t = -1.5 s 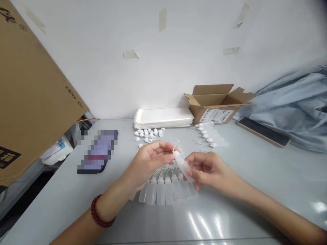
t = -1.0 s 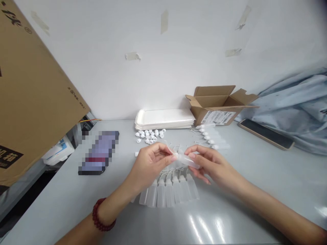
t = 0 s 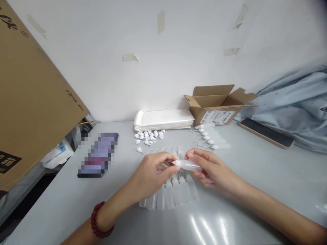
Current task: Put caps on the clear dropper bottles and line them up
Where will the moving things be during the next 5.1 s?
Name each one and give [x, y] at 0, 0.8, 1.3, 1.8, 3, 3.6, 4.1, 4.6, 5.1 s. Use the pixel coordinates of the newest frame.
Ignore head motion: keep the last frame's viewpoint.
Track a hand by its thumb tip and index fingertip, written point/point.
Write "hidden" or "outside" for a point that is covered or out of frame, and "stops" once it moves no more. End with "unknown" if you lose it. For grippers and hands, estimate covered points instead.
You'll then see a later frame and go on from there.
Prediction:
clear dropper bottle: [188, 165] [189, 165] [189, 167] [184, 160] [189, 163] [185, 162] [207, 128] [211, 127] [213, 128]
small white cap: [177, 163] [179, 163] [178, 165] [173, 162] [180, 166] [176, 164] [198, 129] [202, 127] [202, 127]
left hand: [178, 166]/[180, 169] [180, 166]/[183, 164] [179, 169]/[182, 166] [176, 156]/[173, 173] [177, 162]/[172, 185] [177, 167]/[177, 169] [155, 150]/[155, 154] [138, 149]/[141, 148] [137, 152]/[141, 152]
right hand: [188, 153]/[189, 163] [188, 152]/[190, 163] [188, 154]/[190, 164] [187, 163]/[182, 158] [194, 160]/[189, 167] [191, 157]/[189, 166] [210, 130]/[207, 126] [217, 127]/[214, 126] [216, 128]/[217, 124]

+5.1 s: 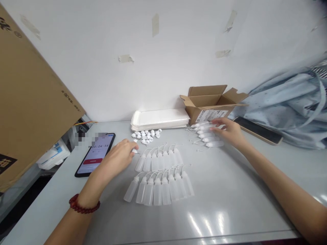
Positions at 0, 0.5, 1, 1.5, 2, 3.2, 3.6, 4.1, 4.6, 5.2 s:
clear dropper bottle: [188, 185] [188, 185] [188, 185] [188, 185] [190, 166] [182, 163] [182, 166] [183, 168] [183, 167] [186, 170]
small white cap: [135, 150] [134, 151] [142, 148] [158, 154] [165, 158] [171, 161] [172, 164] [173, 167] [174, 165] [176, 168]
left hand: [134, 151]/[138, 151] [132, 152]/[137, 153] [141, 150]/[145, 146] [159, 156]/[165, 152] [168, 161]/[168, 157] [174, 160]/[175, 159] [175, 165]/[177, 163] [176, 165]/[179, 168] [175, 165]/[179, 167] [179, 171]/[179, 170]
right hand: [210, 127]/[211, 123] [212, 125]/[212, 124] [203, 164]/[208, 166] [191, 179]/[203, 180] [188, 164]/[199, 171] [180, 168]/[176, 159] [183, 168]/[176, 163] [181, 171]/[180, 165] [183, 165]/[184, 162] [184, 164]/[186, 162]

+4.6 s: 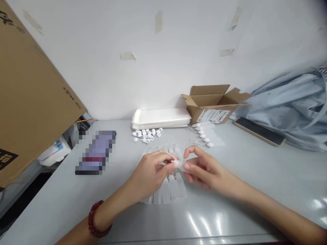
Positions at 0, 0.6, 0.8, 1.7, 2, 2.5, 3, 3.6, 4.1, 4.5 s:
clear dropper bottle: [184, 166] [188, 169] [188, 168] [183, 159] [185, 162] [185, 159] [186, 163] [210, 126] [209, 131] [210, 130]
small white cap: [176, 163] [177, 167] [177, 164] [172, 159] [174, 162] [175, 160] [175, 165] [200, 128] [200, 131] [201, 131]
left hand: [176, 164]/[180, 167] [180, 170]/[181, 169] [179, 166]/[180, 172] [175, 157]/[174, 173] [178, 166]/[177, 170] [177, 161]/[177, 174] [180, 169]/[174, 178] [134, 141]/[135, 139] [134, 142]/[136, 141] [136, 143]/[138, 140]
right hand: [184, 164]/[185, 161] [186, 163]/[187, 162] [185, 162]/[187, 160] [187, 162]/[182, 156] [190, 163]/[185, 162] [189, 160]/[183, 157] [189, 162]/[184, 160] [215, 122]/[215, 123] [212, 129]/[213, 128] [213, 129]/[215, 128]

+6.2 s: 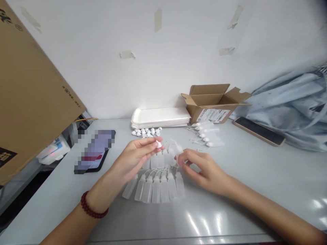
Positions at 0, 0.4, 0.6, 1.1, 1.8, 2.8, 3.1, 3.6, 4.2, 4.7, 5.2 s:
clear dropper bottle: [180, 155] [174, 167] [175, 166] [180, 159] [182, 162] [179, 160] [180, 159] [180, 158] [181, 158] [182, 160] [183, 163]
small white cap: [159, 144] [169, 153] [169, 155] [170, 155] [171, 158] [170, 159] [171, 161] [169, 159] [171, 159] [172, 160] [176, 165]
left hand: [160, 144]/[162, 141] [169, 152]/[172, 152] [170, 153]/[172, 152] [173, 158]/[170, 152] [174, 162]/[173, 159] [174, 160]/[170, 171] [174, 167]/[172, 169] [173, 155]/[172, 172] [175, 162]/[175, 163] [174, 163]/[169, 176] [175, 173]/[180, 166]
right hand: [184, 165]/[181, 168] [182, 175]/[181, 179] [181, 174]/[182, 176] [185, 155]/[188, 154] [185, 155]/[188, 154] [185, 158]/[182, 164] [187, 151]/[192, 169] [186, 162]/[179, 154] [186, 159]/[180, 157] [185, 162]/[180, 164] [186, 158]/[195, 169]

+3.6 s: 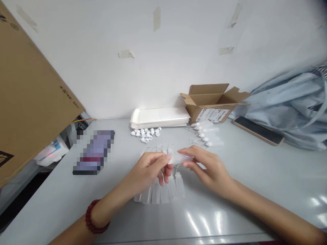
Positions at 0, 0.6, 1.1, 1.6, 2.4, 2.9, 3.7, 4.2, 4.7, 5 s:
clear dropper bottle: [180, 159] [181, 159] [182, 161] [183, 164] [209, 131] [212, 135] stops
clear dropper bottle: [180, 186] [180, 186] [180, 186] [180, 186] [180, 186] [180, 186] [180, 186] [185, 173] [177, 161] [175, 161]
small white cap: [169, 160] [171, 159] [172, 161] [176, 166] [200, 132] [204, 135] stops
small white cap: hidden hidden hidden hidden [140, 135] [137, 136] [140, 142] [140, 141] [169, 152] [170, 155]
left hand: [173, 155]/[172, 173] [175, 163]/[175, 163] [174, 163]/[169, 176] [175, 173]/[180, 166] [144, 138]/[144, 135] [138, 138]/[140, 136] [140, 143]/[145, 141] [142, 143]/[143, 142] [171, 152]/[175, 150] [172, 153]/[177, 154]
right hand: [186, 162]/[179, 154] [186, 159]/[180, 158] [185, 162]/[180, 164] [186, 159]/[195, 169] [216, 128]/[215, 132] [217, 135]/[220, 133] [186, 198]/[181, 194] [186, 183]/[182, 181] [183, 172]/[178, 172] [184, 172]/[182, 175]

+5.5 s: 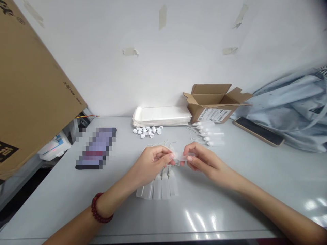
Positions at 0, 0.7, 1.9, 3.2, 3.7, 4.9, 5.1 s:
clear dropper bottle: [181, 159] [183, 157] [185, 156] [186, 157] [184, 158] [216, 135] [216, 139]
small white cap: [172, 157] [175, 157] [175, 157] [178, 160] [177, 161] [207, 138] [207, 139]
left hand: [175, 155]/[176, 158] [178, 159]/[179, 167] [178, 162]/[178, 163] [181, 159]/[182, 172] [179, 164]/[173, 180] [139, 138]/[146, 140] [140, 139]/[147, 140]
right hand: [188, 157]/[186, 159] [191, 152]/[188, 154] [191, 158]/[185, 154] [189, 155]/[184, 155] [189, 154]/[184, 158] [223, 133]/[224, 134] [221, 138]/[223, 136]

